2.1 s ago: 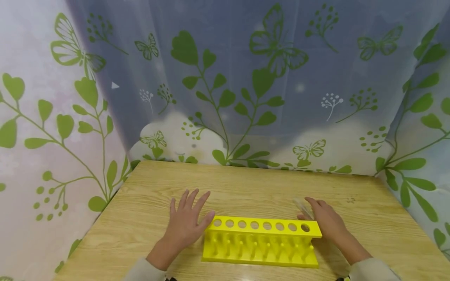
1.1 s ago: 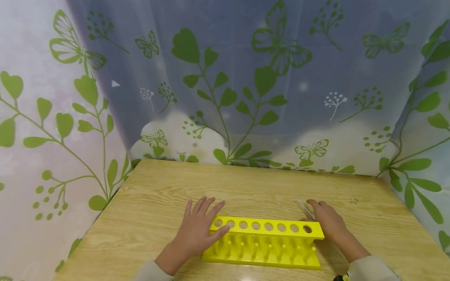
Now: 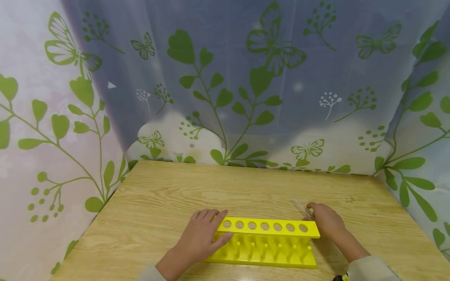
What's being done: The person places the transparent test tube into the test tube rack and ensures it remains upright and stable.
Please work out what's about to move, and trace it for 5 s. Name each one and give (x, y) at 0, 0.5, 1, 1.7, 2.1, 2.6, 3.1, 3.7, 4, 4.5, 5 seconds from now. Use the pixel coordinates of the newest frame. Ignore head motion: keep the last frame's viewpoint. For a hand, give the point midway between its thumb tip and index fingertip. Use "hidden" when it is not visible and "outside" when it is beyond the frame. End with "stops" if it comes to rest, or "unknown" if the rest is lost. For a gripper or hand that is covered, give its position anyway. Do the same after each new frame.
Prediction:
transparent glass test tube: (307, 212) (306, 212) (306, 210) (312, 200) (317, 196) (327, 194) (330, 192) (331, 190) (329, 190) stops
right hand: (303, 210) (301, 211) (301, 207) (302, 194) (307, 190) (316, 185) (322, 184) (328, 183) (328, 183) stops

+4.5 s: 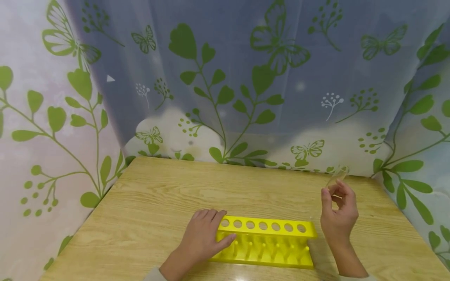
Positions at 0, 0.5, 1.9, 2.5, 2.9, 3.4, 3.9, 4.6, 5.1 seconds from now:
transparent glass test tube: (328, 190) (327, 191) (328, 192) (325, 192) (322, 193) (318, 194) (316, 195) stops
right hand: (325, 183) (325, 182) (328, 182) (324, 185) (320, 187) (315, 188) stops

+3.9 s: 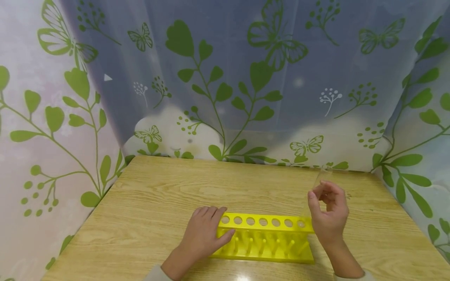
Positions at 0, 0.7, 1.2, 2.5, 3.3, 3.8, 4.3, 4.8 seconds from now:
transparent glass test tube: (315, 191) (314, 192) (313, 193) (314, 197) (312, 199) (311, 200) (309, 201) (308, 202)
right hand: (312, 185) (312, 185) (311, 184) (312, 191) (309, 192) (307, 192) stops

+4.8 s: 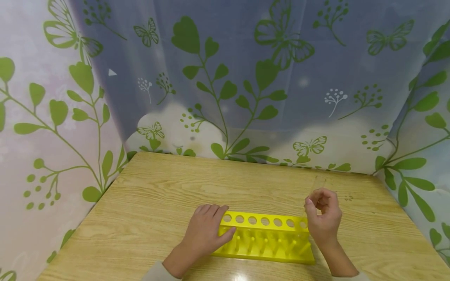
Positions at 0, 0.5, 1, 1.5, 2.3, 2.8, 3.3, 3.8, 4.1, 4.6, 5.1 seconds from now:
transparent glass test tube: (311, 203) (311, 204) (310, 206) (309, 208) (309, 211) (309, 213) (309, 213) (309, 214) (309, 215) (308, 217) (306, 218)
right hand: (308, 194) (307, 195) (308, 196) (307, 199) (307, 201) (308, 201) (309, 201) (309, 200) (307, 201) (305, 204) (300, 203)

